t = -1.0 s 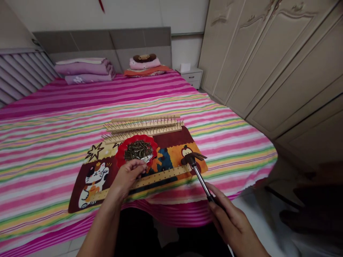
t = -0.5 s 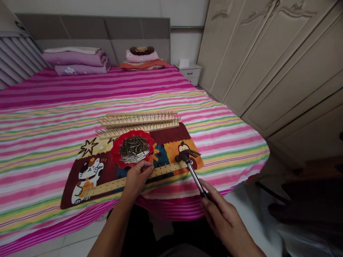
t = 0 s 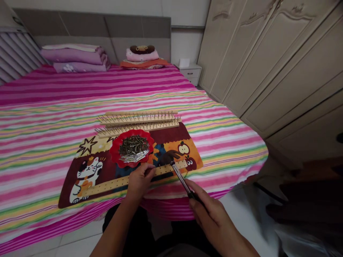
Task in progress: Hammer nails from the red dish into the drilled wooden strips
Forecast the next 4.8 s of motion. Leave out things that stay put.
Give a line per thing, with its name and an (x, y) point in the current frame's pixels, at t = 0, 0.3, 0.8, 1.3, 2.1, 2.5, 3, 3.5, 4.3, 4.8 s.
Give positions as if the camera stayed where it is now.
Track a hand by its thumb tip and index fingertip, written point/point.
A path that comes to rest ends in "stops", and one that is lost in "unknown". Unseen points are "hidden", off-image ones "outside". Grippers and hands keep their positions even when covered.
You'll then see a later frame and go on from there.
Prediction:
claw hammer with steel shaft and black grip: (182, 180) (170, 179) (191, 175) (192, 176) (191, 180) (190, 180) (190, 180) (185, 181) (169, 181) (192, 178)
small metal nail: hidden hidden hidden hidden (138, 164) (146, 166) (149, 168) (150, 169) (151, 170) hidden
left hand: (154, 169)/(155, 170) (154, 169)/(154, 171) (137, 159)/(139, 158) (135, 155)/(136, 158) (138, 166)/(137, 160) (149, 168)/(146, 165) (150, 168)/(148, 169) (150, 169)/(149, 170) (150, 171)/(151, 173) (129, 161)/(132, 163)
right hand: (192, 199)/(183, 178) (182, 198)/(171, 178) (199, 194)/(192, 176) (200, 195)/(194, 178) (200, 198)/(193, 181) (199, 199)/(192, 181) (198, 199)/(191, 181) (193, 200)/(186, 180) (179, 200)/(170, 179) (200, 196)/(194, 180)

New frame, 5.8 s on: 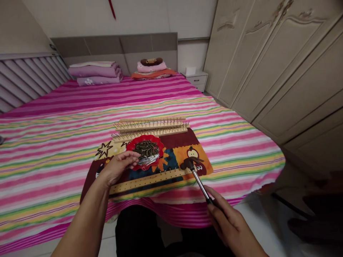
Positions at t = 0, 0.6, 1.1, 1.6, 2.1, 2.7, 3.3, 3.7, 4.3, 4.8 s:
claw hammer with steel shaft and black grip: (200, 184) (200, 186) (199, 187) (197, 188) (197, 188) (185, 187) (175, 186) (192, 184) (194, 184) (186, 187)
small metal nail: (140, 156) (149, 168) (152, 172) (153, 172) (154, 173) (155, 176) (155, 175) hidden hidden hidden
left hand: (139, 158)/(139, 155) (148, 170)/(148, 167) (153, 173)/(151, 171) (156, 172)/(152, 171) (155, 172)/(152, 172) (156, 175)/(156, 176) (155, 176)/(156, 177) (144, 165)/(148, 166) (145, 163)/(146, 164) (147, 175)/(144, 175)
right hand: (209, 202)/(202, 186) (208, 203)/(202, 186) (206, 203)/(199, 186) (204, 204)/(199, 186) (203, 204)/(197, 187) (192, 205)/(184, 186) (186, 205)/(175, 184) (202, 203)/(193, 184) (201, 203)/(193, 185) (195, 205)/(187, 187)

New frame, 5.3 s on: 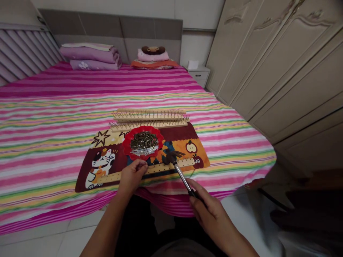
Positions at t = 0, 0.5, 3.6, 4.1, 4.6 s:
claw hammer with steel shaft and black grip: (184, 179) (166, 177) hidden hidden (178, 181)
small metal nail: hidden hidden (136, 167) (141, 167) (144, 169)
left hand: (148, 165)/(147, 166) (147, 167)/(149, 168) (137, 167)/(135, 166) (143, 165)/(140, 166) (144, 168)/(143, 169)
right hand: (192, 196)/(184, 178) (176, 192)/(167, 175) unknown

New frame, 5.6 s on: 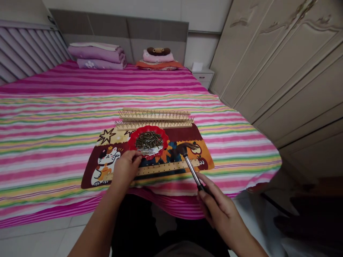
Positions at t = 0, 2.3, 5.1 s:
claw hammer with steel shaft and black grip: (193, 173) hidden (186, 183)
left hand: (141, 157)/(143, 156) (143, 169)/(143, 169) (136, 165)/(130, 165)

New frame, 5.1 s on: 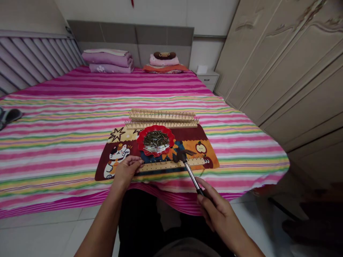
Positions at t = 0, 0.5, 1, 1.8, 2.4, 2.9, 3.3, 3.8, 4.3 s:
claw hammer with steel shaft and black grip: (193, 178) (192, 176) (177, 176) (173, 170) (183, 169) (204, 173) (204, 174) (194, 177) (191, 178)
small metal nail: hidden hidden hidden hidden hidden hidden (148, 148) (139, 160) (142, 162)
left hand: (145, 160)/(140, 160) (147, 161)/(144, 162) (147, 163)/(146, 164) (147, 164)/(147, 165) (147, 165)/(146, 163) (149, 148)/(150, 151) (146, 149)/(147, 148) (140, 161)/(138, 159) (142, 163)/(141, 162)
right hand: (198, 193)/(193, 178) (197, 192)/(192, 178) (182, 191)/(174, 175) (179, 186)/(171, 168) (189, 186)/(183, 168) (211, 187)/(206, 173) (210, 186)/(205, 173) (200, 192)/(194, 179) (198, 194)/(192, 179)

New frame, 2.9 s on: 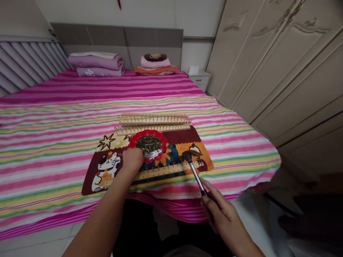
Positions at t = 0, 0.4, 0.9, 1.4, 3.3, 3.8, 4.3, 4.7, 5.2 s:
claw hammer with steel shaft and black grip: (197, 178) (197, 180) (187, 185) (184, 186) hidden hidden (180, 186) (174, 187) (172, 187)
small metal nail: hidden (138, 156) (129, 170) (133, 171) hidden hidden hidden hidden hidden
small metal nail: hidden hidden hidden hidden hidden (136, 149) (121, 175) (125, 175) (127, 173)
left hand: (141, 155)/(142, 157) (136, 157)/(137, 155) (130, 171)/(128, 168) (133, 172)/(132, 171) (139, 156)/(140, 157) (136, 151)/(135, 151) (120, 179)/(121, 172) (125, 176)/(125, 173) (127, 173)/(126, 172)
right hand: (204, 194)/(199, 179) (203, 194)/(198, 179) (193, 202)/(188, 186) (191, 203)/(185, 186) unknown

